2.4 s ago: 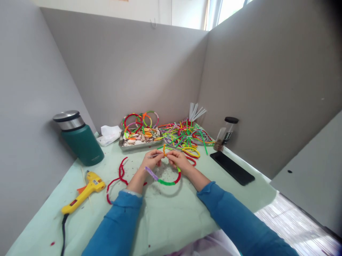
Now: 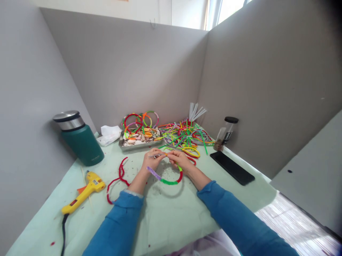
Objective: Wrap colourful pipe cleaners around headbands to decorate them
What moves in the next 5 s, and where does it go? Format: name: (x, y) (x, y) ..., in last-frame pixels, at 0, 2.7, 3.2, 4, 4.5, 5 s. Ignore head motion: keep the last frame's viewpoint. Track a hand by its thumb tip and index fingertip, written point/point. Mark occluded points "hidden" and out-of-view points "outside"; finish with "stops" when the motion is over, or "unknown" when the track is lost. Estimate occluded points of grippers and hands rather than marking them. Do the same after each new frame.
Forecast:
headband wrapped in multicoloured pipe cleaners: (170, 183) (171, 173) (177, 173) (172, 185) (170, 183) (169, 183)
right hand: (168, 155)/(168, 158) (173, 151)/(172, 151) (173, 152)/(171, 151) (170, 154)/(169, 155) (167, 155)/(168, 158) (167, 156)/(166, 156)

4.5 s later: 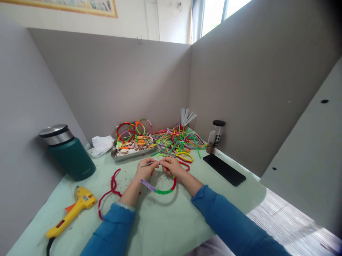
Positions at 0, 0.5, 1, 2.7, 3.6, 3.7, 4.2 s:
headband wrapped in multicoloured pipe cleaners: (165, 192) (163, 192) (163, 193) (179, 175) (177, 176) (175, 179) (165, 186)

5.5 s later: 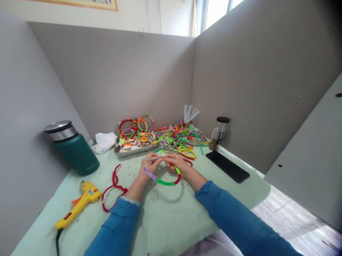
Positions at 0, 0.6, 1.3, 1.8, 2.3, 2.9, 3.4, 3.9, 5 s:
headband wrapped in multicoloured pipe cleaners: (168, 183) (166, 186) (174, 171) (185, 154) (185, 152) (172, 172) (164, 187) (170, 174) (168, 182)
left hand: (163, 159)/(163, 158) (163, 159)/(162, 166) (161, 160)/(163, 158) (164, 163)/(165, 160) (165, 163)/(164, 162) (163, 158)/(161, 159) (163, 159)/(158, 162) (163, 159)/(161, 157) (163, 159)/(163, 157)

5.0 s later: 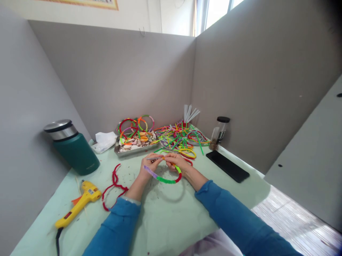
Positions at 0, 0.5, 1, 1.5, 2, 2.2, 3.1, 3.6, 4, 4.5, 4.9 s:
headband wrapped in multicoloured pipe cleaners: (168, 181) (165, 183) (163, 184) (163, 187) (177, 165) (180, 164) (185, 155) (183, 161) (184, 160) (180, 161) (170, 178)
left hand: (163, 158)/(163, 157) (162, 158)/(161, 158) (162, 159)/(161, 162) (163, 159)/(159, 166) (163, 161)/(163, 164) (164, 161)/(163, 162) (165, 164)/(163, 163) (165, 164)/(164, 162) (165, 164)/(166, 163) (165, 161)/(163, 162) (163, 158)/(162, 157)
right hand: (165, 159)/(165, 160) (164, 158)/(164, 160) (164, 160)/(162, 157) (163, 160)/(161, 159) (166, 159)/(163, 159) (168, 159)/(165, 159) (168, 164)/(163, 162) (169, 163)/(169, 164) (168, 164)/(172, 168) (167, 162)/(167, 163) (165, 158)/(164, 159)

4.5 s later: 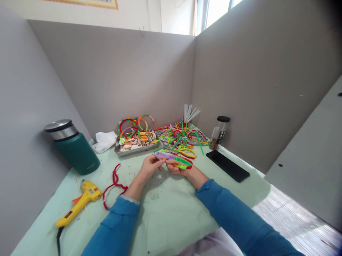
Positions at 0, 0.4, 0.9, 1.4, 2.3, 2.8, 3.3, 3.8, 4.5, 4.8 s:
headband wrapped in multicoloured pipe cleaners: (181, 161) (170, 177) (165, 185) (160, 190) (168, 181) (167, 182) (163, 184) (161, 185) (162, 185) (164, 186)
left hand: (165, 161)/(163, 161) (163, 158)/(162, 157) (161, 156)/(161, 155) (160, 157)/(159, 155) (162, 158)/(162, 155) (162, 156)/(161, 155) (162, 156)/(161, 156) (161, 156)/(159, 157) (161, 156)/(159, 160) (161, 156)/(160, 161)

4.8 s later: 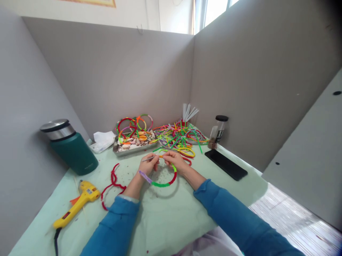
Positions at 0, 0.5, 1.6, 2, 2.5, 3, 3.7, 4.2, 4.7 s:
headband wrapped in multicoloured pipe cleaners: (162, 185) (161, 187) (181, 151) (186, 147) (188, 145) (186, 145) (167, 160) (158, 178) (159, 179)
left hand: (160, 156)/(158, 161) (160, 156)/(157, 162) (159, 156)/(160, 154) (160, 158)/(162, 155) (161, 159)/(163, 158) (160, 158)/(162, 157) (159, 155)/(160, 156) (142, 148)/(151, 151) (148, 152)/(146, 149)
right hand: (163, 157)/(164, 159) (163, 158)/(163, 158) (165, 159)/(164, 160) (166, 161)/(164, 163) (166, 163)/(162, 164) (165, 163)/(164, 164) (162, 158)/(162, 159) (168, 151)/(169, 153) (167, 153)/(166, 155)

